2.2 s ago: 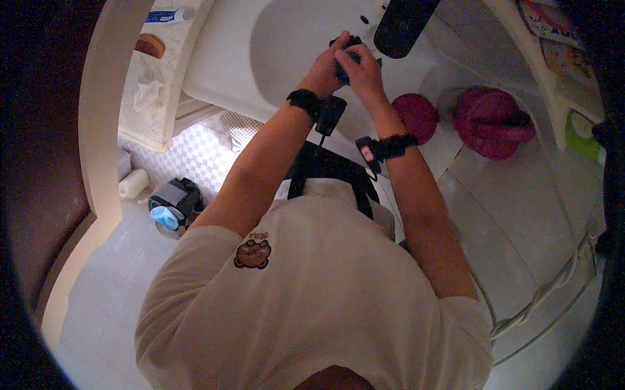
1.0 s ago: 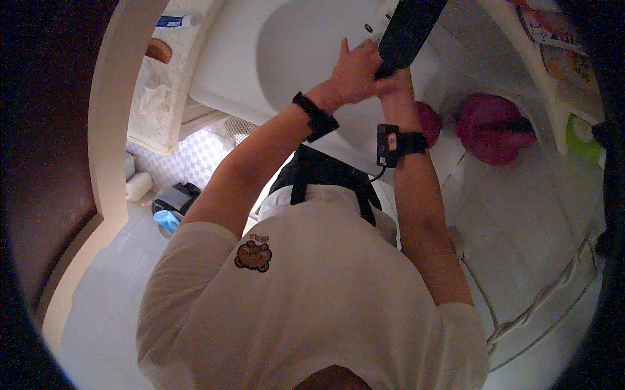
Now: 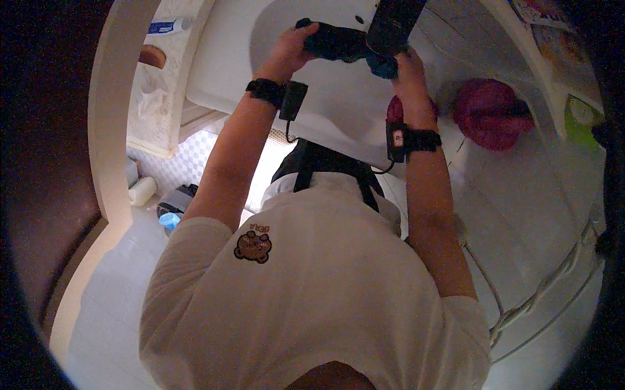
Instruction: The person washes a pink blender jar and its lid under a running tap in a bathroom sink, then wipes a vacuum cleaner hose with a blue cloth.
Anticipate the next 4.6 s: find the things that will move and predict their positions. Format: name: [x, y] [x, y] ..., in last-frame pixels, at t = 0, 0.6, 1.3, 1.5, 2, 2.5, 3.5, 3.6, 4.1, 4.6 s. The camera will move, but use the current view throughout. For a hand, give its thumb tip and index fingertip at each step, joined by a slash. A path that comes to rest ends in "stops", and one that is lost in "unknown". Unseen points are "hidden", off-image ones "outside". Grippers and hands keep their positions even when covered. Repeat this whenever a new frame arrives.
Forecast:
blue cloth: [347, 45] [355, 50] [346, 62] [326, 56] [323, 50] [328, 58] [327, 63] [320, 56] [325, 66] [325, 75]
left hand: [319, 43]/[316, 26] [346, 53]/[346, 35] [324, 69]/[339, 44] [323, 81]/[329, 59] [311, 38]/[319, 15] [313, 69]/[324, 46] [331, 50]/[330, 34] [300, 33]/[325, 30] [338, 41]/[341, 37] [327, 37]/[332, 53]
right hand: [390, 55]/[394, 41] [400, 53]/[410, 46] [335, 69]/[340, 47] [323, 57]/[323, 40] [330, 80]/[340, 57] [339, 51]/[323, 47] [327, 65]/[316, 77] [330, 62]/[309, 76] [301, 77]/[308, 84] [323, 78]/[311, 88]

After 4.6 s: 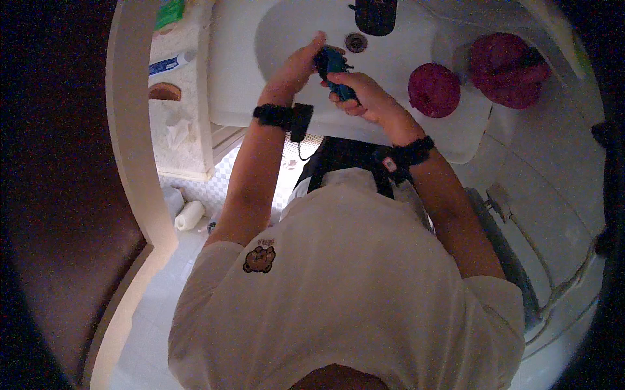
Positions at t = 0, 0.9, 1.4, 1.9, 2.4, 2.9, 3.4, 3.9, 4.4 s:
blue cloth: [335, 71] [322, 67] [333, 72] [341, 77] [370, 168] [382, 207] [445, 203] [443, 247] [495, 256]
left hand: [323, 35]/[336, 49] [321, 33]/[338, 22] [356, 38]/[355, 37] [336, 63]/[340, 55] [352, 173]/[367, 159] [377, 163]/[371, 164] [415, 201]/[420, 203] [460, 244]/[454, 238] [516, 243]/[511, 247]
right hand: [333, 75]/[325, 86] [326, 73]/[317, 89] [333, 74]/[339, 69] [369, 70]/[365, 61] [390, 168]/[386, 150] [385, 219]/[388, 206] [431, 223]/[441, 214] [441, 255]/[439, 248] [492, 260]/[492, 253]

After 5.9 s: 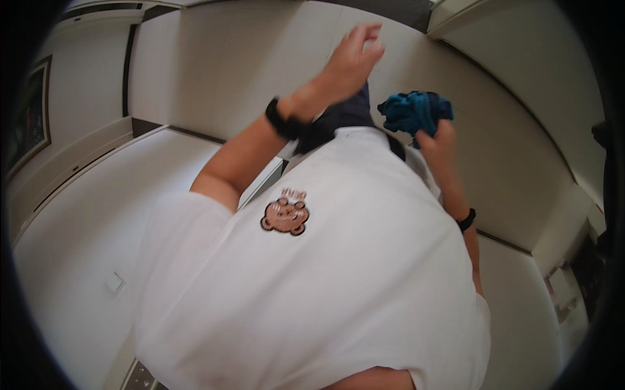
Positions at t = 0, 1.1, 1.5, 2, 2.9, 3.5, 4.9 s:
blue cloth: [415, 113] outside hidden hidden outside outside outside
left hand: [379, 42]/[377, 23] outside unknown
right hand: [418, 128]/[420, 119] outside unknown

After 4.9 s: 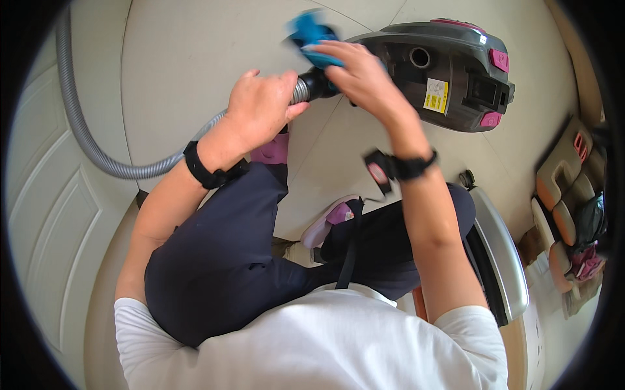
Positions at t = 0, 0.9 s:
blue cloth: [314, 41] [319, 74]
grey vacuum cleaner hose: [122, 171] [131, 187]
right hand: [340, 66]/[329, 46] [329, 76]/[327, 68]

